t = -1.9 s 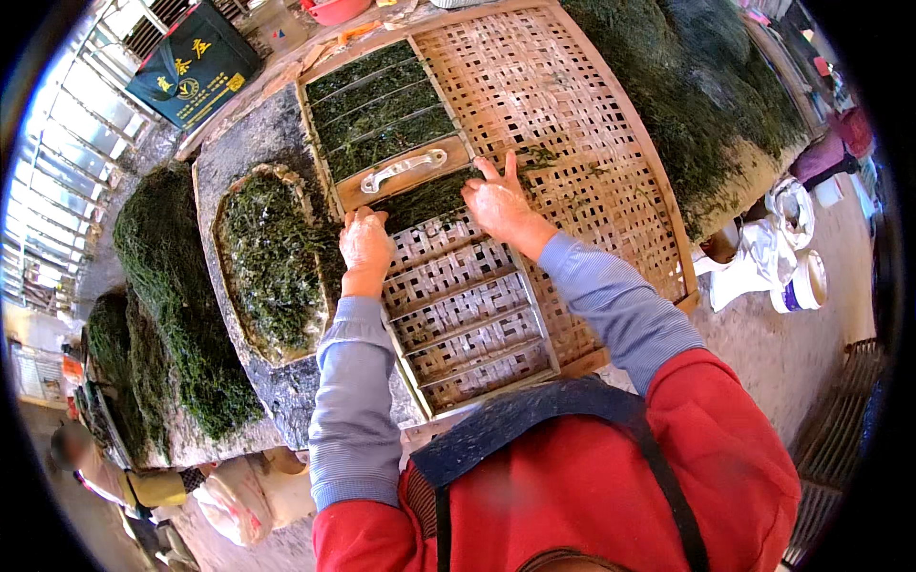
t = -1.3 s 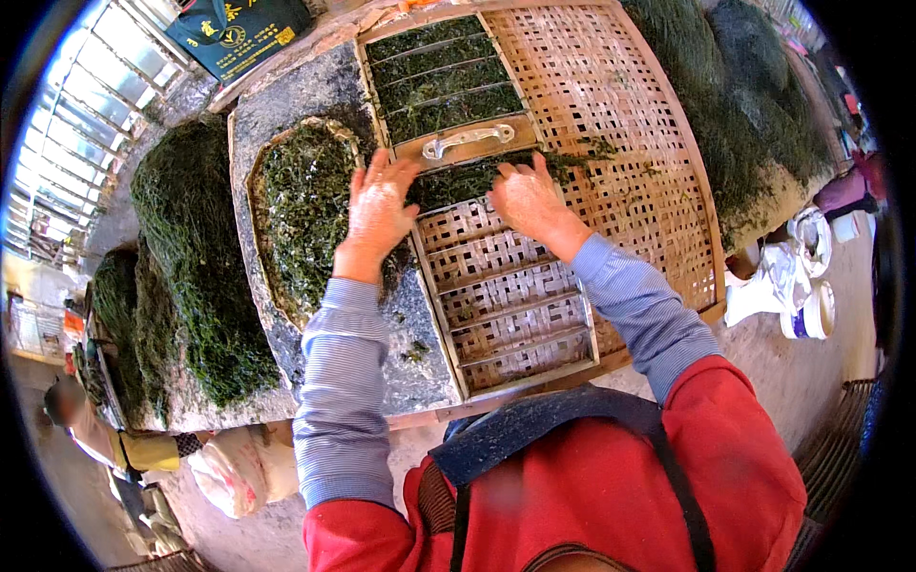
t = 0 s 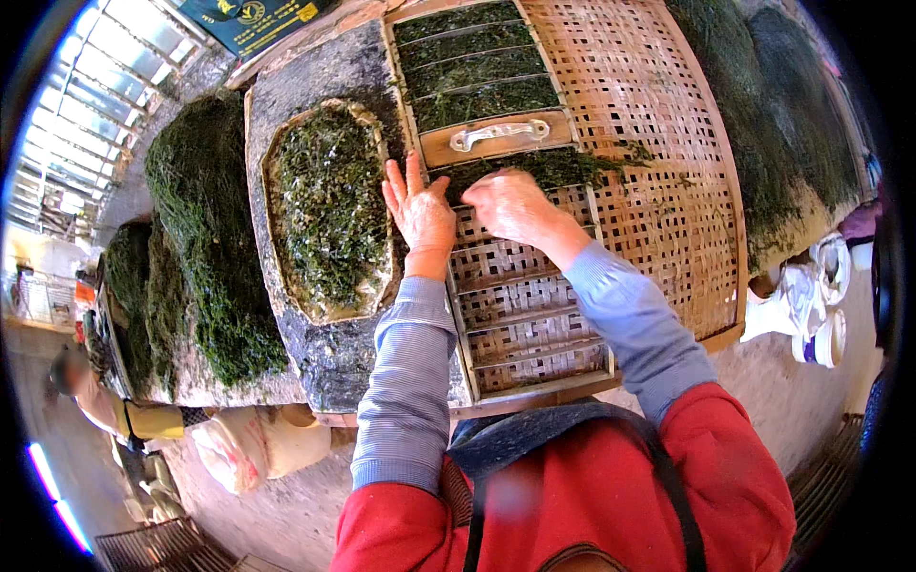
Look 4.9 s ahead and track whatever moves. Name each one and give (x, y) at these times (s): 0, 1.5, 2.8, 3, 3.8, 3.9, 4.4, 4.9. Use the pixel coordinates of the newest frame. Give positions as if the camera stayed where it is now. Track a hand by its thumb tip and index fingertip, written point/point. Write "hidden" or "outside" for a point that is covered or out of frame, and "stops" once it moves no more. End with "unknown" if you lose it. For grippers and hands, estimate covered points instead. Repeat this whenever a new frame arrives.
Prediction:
strip of dark green seaweed: (524, 169) (505, 172) (498, 177) (528, 171) (526, 172) (522, 175) (503, 170) (526, 171)
left hand: (438, 196)/(445, 181) (478, 203)/(470, 191) (432, 181)/(430, 154) (412, 197)/(414, 176) (470, 185)/(484, 175) (467, 179)/(483, 161) (501, 208)/(529, 187) (479, 178)/(477, 165)
right hand: (482, 211)/(475, 203) (568, 163)/(566, 161) (538, 187)/(548, 189) (469, 215)/(459, 183) (575, 191)/(560, 167) (567, 194)/(549, 171) (533, 172)/(530, 162) (561, 195)/(561, 188)

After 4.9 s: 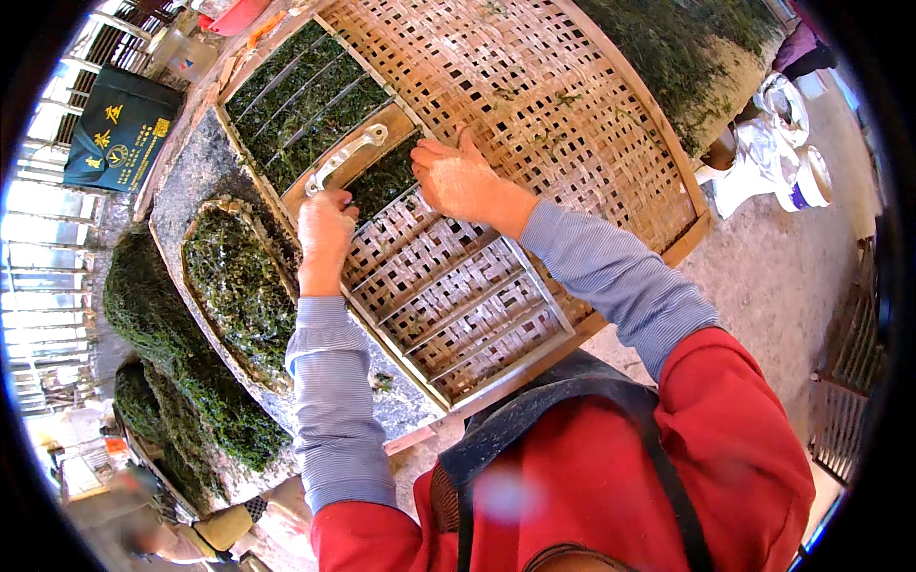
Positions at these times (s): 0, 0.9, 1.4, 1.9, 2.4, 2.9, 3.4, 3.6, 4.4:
wooden press block with metal handle: (348, 159) (348, 159) (348, 159) (337, 166) (368, 196) (372, 189) (362, 198) stops
strip of dark green seaweed: (382, 182) (359, 190) (377, 181) (352, 212) hidden hidden hidden hidden hidden
bunch of long green seaweed strands: hidden hidden hidden hidden hidden hidden hidden (245, 408) (167, 451)
left hand: (352, 207)/(345, 196) (336, 258)/(333, 236) (311, 271)/(308, 252) (306, 206)/(306, 195) (383, 226)/(330, 186) (384, 217)/(332, 184) (305, 451)/(298, 445) (321, 477)/(315, 471) (160, 463)/(163, 438)
right hand: (431, 184)/(430, 176) (371, 232)/(364, 214) (352, 244)/(346, 240) (330, 178)/(330, 161) (377, 202)/(361, 189) (299, 183)/(297, 136) (258, 432)/(223, 427) (255, 415)/(248, 410) (155, 441)/(149, 442)

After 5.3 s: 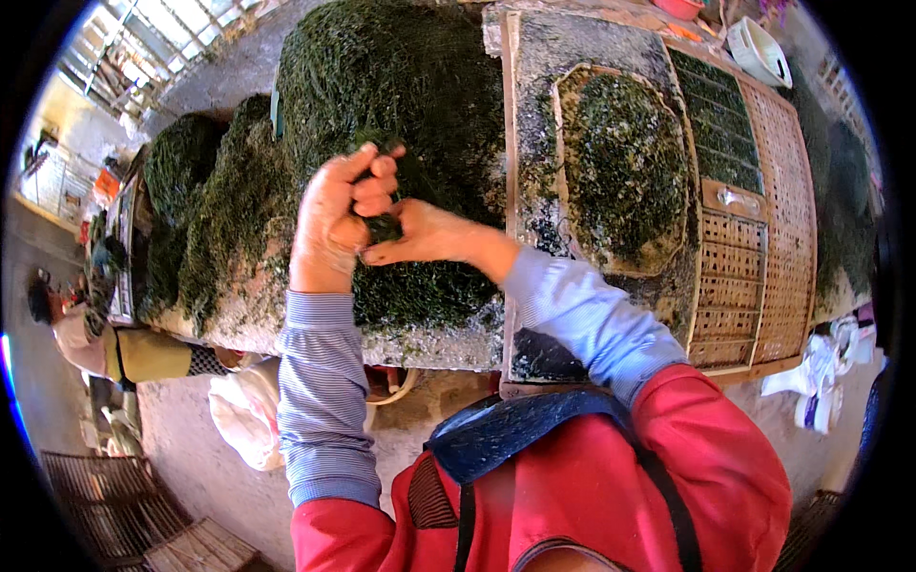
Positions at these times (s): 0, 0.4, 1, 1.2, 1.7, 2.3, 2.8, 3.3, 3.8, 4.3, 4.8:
bunch of long green seaweed strands: (381, 212) (380, 197) (368, 170) (331, 149) (385, 178) (462, 222) (778, 250) (729, 232) (719, 230) (703, 229) (746, 234)
left hand: (366, 145)/(393, 153) (337, 125)/(363, 126) (307, 104)/(348, 108) (227, 91)/(274, 71) (337, 205)/(389, 204) (443, 158)/(467, 157) (774, 267)/(766, 267) (709, 227)/(702, 225) (702, 231)/(694, 233) (651, 197)/(646, 187) (709, 256)/(709, 232)
right hand: (372, 264)/(380, 248) (434, 261)/(440, 257) (373, 168)/(364, 167) (401, 236)/(412, 245) (361, 222)/(365, 211) (481, 304)/(464, 299) (796, 227)/(790, 228) (770, 220)/(768, 217) (733, 227)/(729, 232) (716, 236)/(721, 226) (695, 185)/(696, 158)

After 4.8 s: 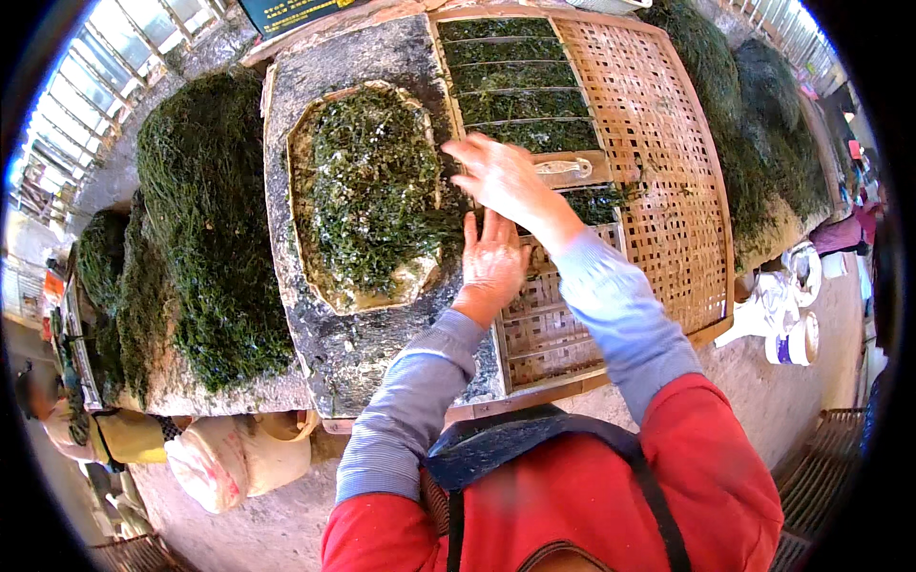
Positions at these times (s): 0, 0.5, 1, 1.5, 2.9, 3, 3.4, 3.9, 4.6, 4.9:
bunch of long green seaweed strands: (575, 206) (569, 207) (543, 211) (546, 206) (511, 216) (515, 216) (506, 214) (556, 207) (538, 204) (537, 204)
left hand: (522, 249)/(517, 221) (514, 249)/(506, 220) (500, 245)/(500, 221) (552, 238)/(553, 213) (394, 203)/(398, 190) (414, 173)/(416, 159) (449, 245)/(454, 203) (526, 191)/(530, 181) (480, 215)/(490, 203) (484, 240)/(495, 225)
right hand: (456, 180)/(450, 146) (481, 204)/(478, 183) (600, 228)/(593, 215) (594, 228)/(583, 219) (556, 233)/(572, 218) (561, 228)/(570, 216) (524, 257)/(517, 226) (491, 264)/(484, 236) (540, 234)/(538, 221) (545, 238)/(543, 225)

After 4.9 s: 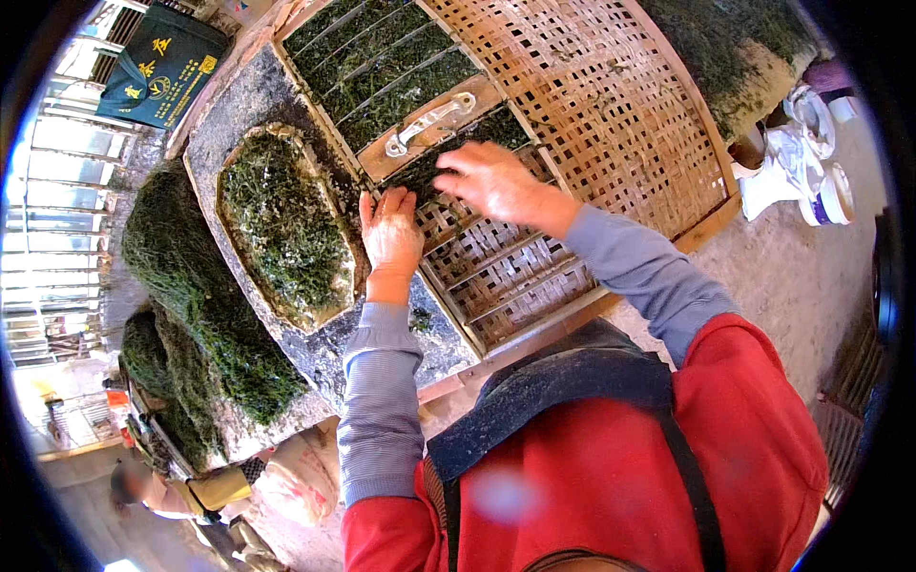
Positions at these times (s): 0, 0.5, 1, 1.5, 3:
bunch of long green seaweed strands: (442, 159) (443, 166) (466, 151) (444, 160) (464, 146)
left hand: (405, 217)/(410, 198) (415, 218)/(412, 189) (446, 217)/(435, 180) (425, 215)/(428, 185) (398, 173)/(391, 174)
right hand: (457, 192)/(447, 181) (462, 148)/(466, 140) (325, 240)/(333, 227) (474, 153)/(468, 147) (446, 207)/(438, 181)

